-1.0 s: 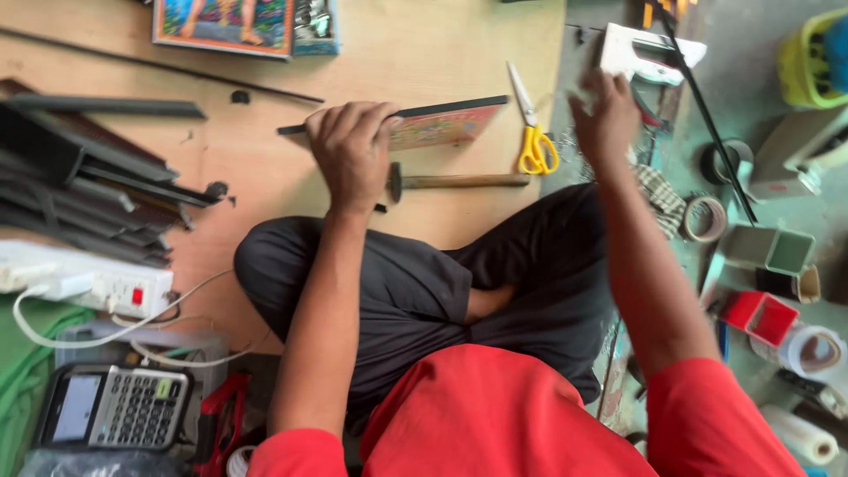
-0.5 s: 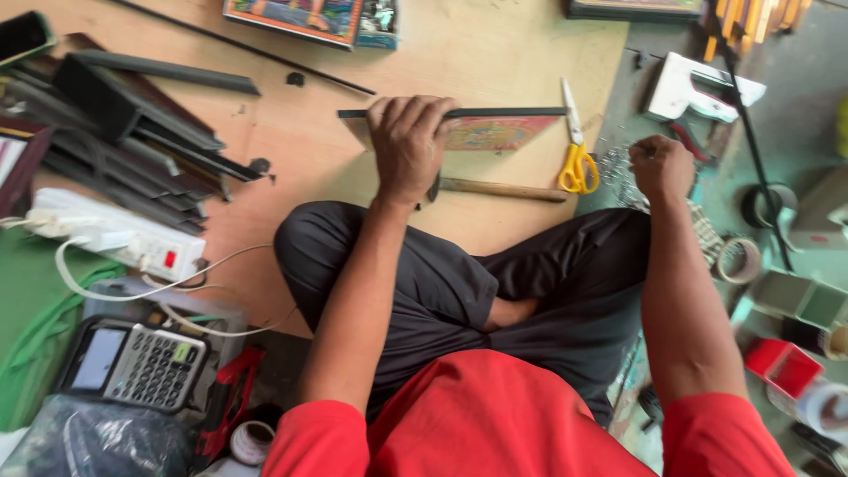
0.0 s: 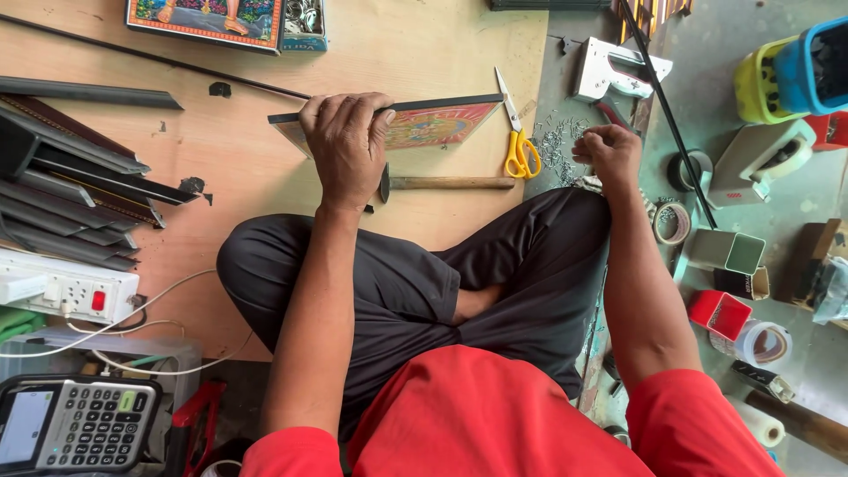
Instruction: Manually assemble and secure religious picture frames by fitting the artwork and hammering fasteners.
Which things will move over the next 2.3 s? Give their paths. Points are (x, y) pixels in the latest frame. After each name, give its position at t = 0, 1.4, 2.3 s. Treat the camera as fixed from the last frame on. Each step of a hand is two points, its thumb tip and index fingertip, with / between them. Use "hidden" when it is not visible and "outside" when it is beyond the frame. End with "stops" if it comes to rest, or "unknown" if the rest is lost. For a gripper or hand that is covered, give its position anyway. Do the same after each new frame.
black-edged religious picture frame: (403, 123) (386, 109) (402, 115)
wooden-handled hammer: (440, 183) (440, 183) (526, 134)
right hand: (590, 131)/(585, 131) (399, 108)/(387, 95) (525, 187)/(525, 160)

